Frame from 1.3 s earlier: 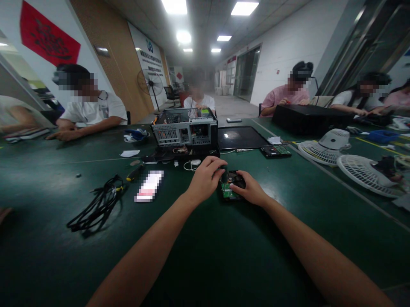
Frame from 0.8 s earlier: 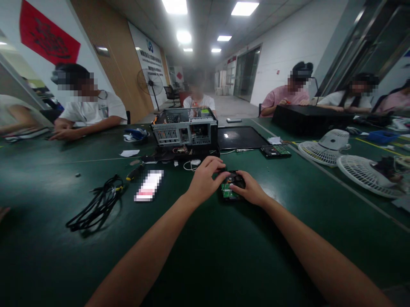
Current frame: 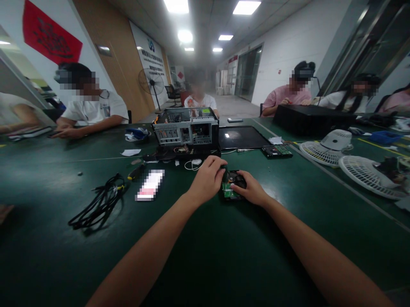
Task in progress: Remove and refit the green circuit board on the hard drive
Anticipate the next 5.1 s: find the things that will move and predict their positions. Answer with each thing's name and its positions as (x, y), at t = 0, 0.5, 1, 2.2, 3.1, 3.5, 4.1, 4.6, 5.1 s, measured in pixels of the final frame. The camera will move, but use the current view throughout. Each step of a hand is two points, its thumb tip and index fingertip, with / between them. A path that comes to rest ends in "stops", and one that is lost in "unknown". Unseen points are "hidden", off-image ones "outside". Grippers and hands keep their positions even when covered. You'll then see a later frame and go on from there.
left hand: (221, 169)/(228, 164) (225, 172)/(234, 166) (230, 174)/(225, 168) (230, 175)/(229, 168) (232, 177)/(229, 169) (226, 172)/(231, 166) (232, 176)/(226, 169) (229, 173)/(227, 167) (224, 172)/(230, 164)

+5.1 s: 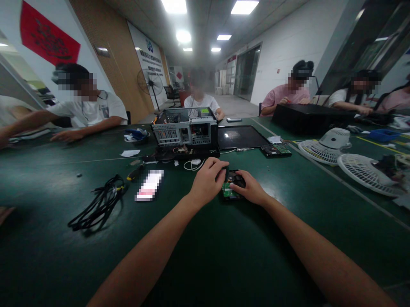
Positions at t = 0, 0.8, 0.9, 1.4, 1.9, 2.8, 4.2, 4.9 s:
left hand: (223, 171)/(229, 164) (224, 173)/(226, 165) (224, 173)/(227, 164) (224, 170)/(228, 166) (225, 173)/(224, 167) (229, 173)/(226, 167) stops

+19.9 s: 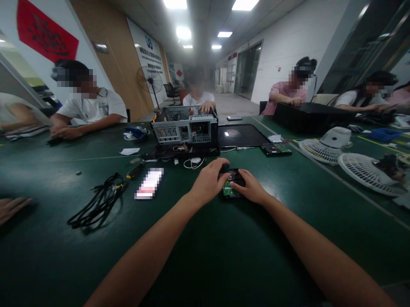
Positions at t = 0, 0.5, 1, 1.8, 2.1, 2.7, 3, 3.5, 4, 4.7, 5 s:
small dark-handled screwdriver: (225, 169) (222, 166) (220, 165) (218, 163) stops
tiny metal screw: hidden hidden hidden hidden hidden hidden hidden (261, 166) (230, 175) (225, 179) (225, 179)
left hand: (227, 173)/(229, 163) (225, 171)/(227, 162) (223, 170)/(225, 160) (221, 168)/(222, 158) (219, 167)/(221, 157) (219, 167)/(220, 157) (219, 167)/(220, 158) (222, 170)/(223, 160) (221, 169)/(222, 160) stops
right hand: (232, 184)/(235, 170) (232, 184)/(235, 170) (232, 182)/(235, 169) (269, 169)/(274, 168) (268, 163)/(275, 161) (269, 170)/(265, 169) (269, 170)/(265, 170) (264, 167)/(260, 164) (235, 178)/(231, 177) (227, 181)/(226, 181) (227, 180)/(226, 180)

